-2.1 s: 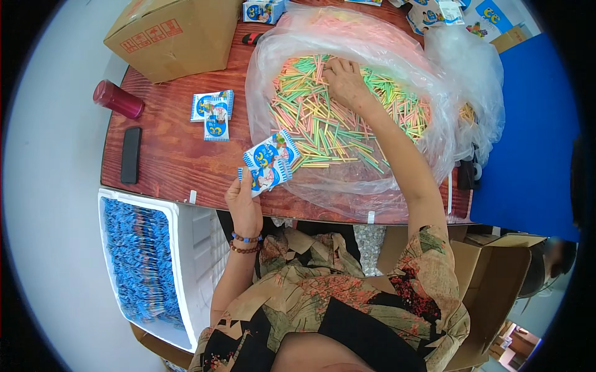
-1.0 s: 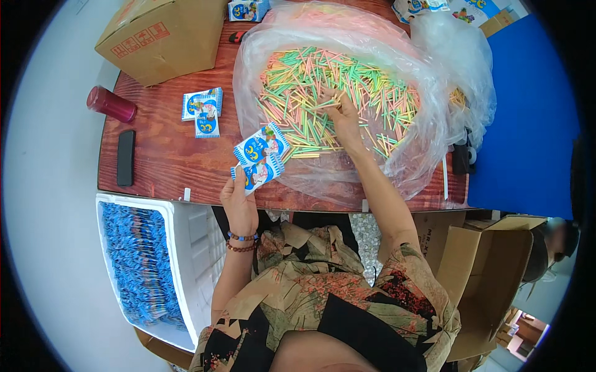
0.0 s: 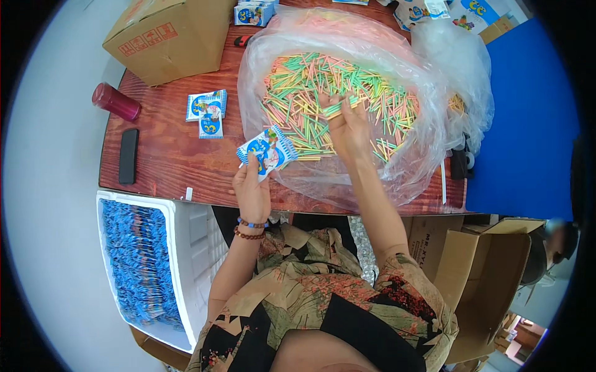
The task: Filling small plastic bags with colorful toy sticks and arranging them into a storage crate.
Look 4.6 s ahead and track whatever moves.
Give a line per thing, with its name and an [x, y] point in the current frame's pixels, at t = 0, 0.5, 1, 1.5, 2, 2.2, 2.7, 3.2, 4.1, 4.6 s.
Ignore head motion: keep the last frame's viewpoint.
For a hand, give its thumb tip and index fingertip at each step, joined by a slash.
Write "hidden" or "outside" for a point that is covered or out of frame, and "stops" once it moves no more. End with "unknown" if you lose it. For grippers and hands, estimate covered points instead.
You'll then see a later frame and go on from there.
blue and white printed small bag: [264, 154] [264, 152] [263, 153] [263, 150] [264, 152] [263, 152] [264, 151] [255, 156] [214, 157] [212, 128]
bunch of green and yellow toy sticks: [341, 107] [308, 136] [287, 140] hidden hidden hidden hidden hidden hidden hidden
a few green toy sticks: hidden hidden hidden hidden hidden hidden [298, 121] [271, 137] hidden hidden
left hand: [248, 156]/[261, 155] [245, 154]/[260, 149] [247, 153]/[262, 147] [242, 153]/[256, 147] [242, 155]/[256, 148] [242, 155]/[256, 147] [246, 155]/[258, 147] [237, 156]/[252, 146] [192, 178]/[192, 166] [232, 148]/[210, 135]
right hand: [346, 99]/[345, 96] [319, 129]/[312, 119] [293, 142]/[284, 128] [345, 117]/[341, 111] [352, 125]/[352, 121] [357, 124]/[355, 120] [297, 127]/[299, 125] [267, 145]/[264, 138] [230, 151]/[233, 148] [223, 108]/[228, 110]

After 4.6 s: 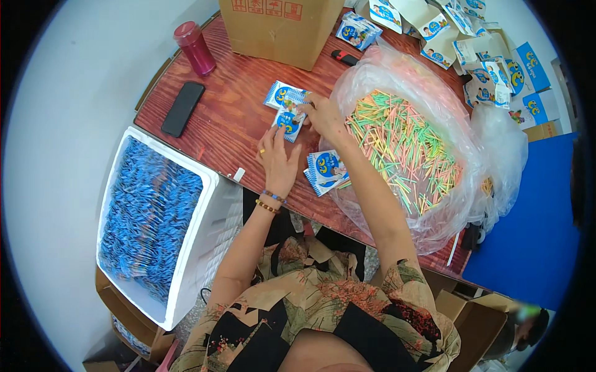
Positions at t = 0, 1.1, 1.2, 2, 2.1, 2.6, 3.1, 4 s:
blue and white printed small bag: [329, 165] [332, 156] [332, 155] [327, 165] [330, 168] [336, 176] [320, 178] [307, 177]
left hand: [298, 148]/[282, 127] [319, 153]/[309, 152] [316, 153]/[308, 152] [305, 156]/[315, 162] [303, 156]/[316, 163] [315, 161]/[326, 167] [299, 164]/[312, 170] [289, 167]/[302, 172]
right hand: [303, 107]/[305, 111] [349, 143]/[352, 140] [347, 145]/[349, 143] [345, 170]/[344, 171] [354, 172]/[353, 167] [340, 197]/[336, 180] [381, 144]/[377, 139] [408, 153]/[419, 153]

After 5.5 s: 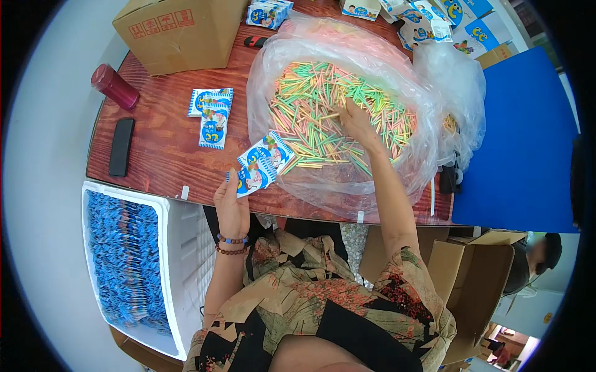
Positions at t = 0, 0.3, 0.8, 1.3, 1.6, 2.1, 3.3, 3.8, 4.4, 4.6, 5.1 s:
blue and white printed small bag: [253, 177] [253, 177] [254, 178] [256, 179] [259, 180] [260, 178] [287, 157] [292, 157] [288, 149] [286, 148] [270, 145]
bunch of yellow and pink toy sticks: hidden hidden hidden [340, 114] [348, 115] [340, 117] [331, 142] [328, 146] [313, 147] hidden hidden
left hand: [231, 173]/[242, 173] [232, 174]/[243, 173] [231, 175]/[244, 174] [234, 174]/[245, 174] [237, 175]/[249, 173] [238, 174]/[250, 170] [266, 151]/[276, 151] [270, 150]/[281, 150] [269, 149]/[278, 138] [266, 149]/[276, 138] [253, 148]/[263, 137]
right hand: [337, 110]/[341, 115] [339, 107]/[342, 112] [320, 122]/[330, 117] [342, 115]/[341, 109] [339, 119]/[338, 115] [333, 120]/[329, 118] [343, 133]/[338, 129] [332, 139]/[326, 136] [325, 132]/[309, 104] [305, 133]/[292, 105] [342, 110]/[326, 98]

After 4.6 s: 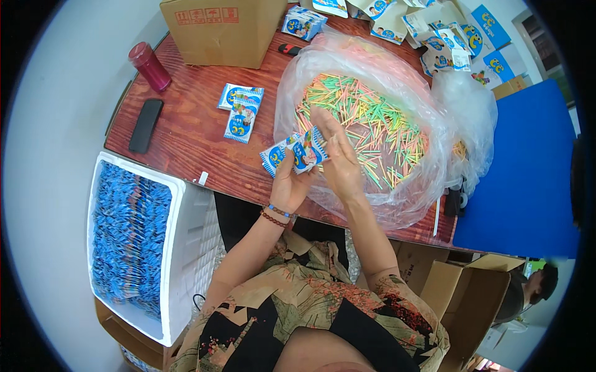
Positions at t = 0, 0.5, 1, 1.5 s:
blue and white printed small bag: [307, 151] [293, 145] [265, 137] [242, 121]
left hand: [289, 149]/[300, 140] [277, 145]/[288, 137] [262, 145]/[261, 136] [248, 148]/[231, 134]
right hand: [330, 136]/[321, 110] [365, 120]/[353, 108] [277, 133]/[277, 134] [276, 107]/[283, 104]

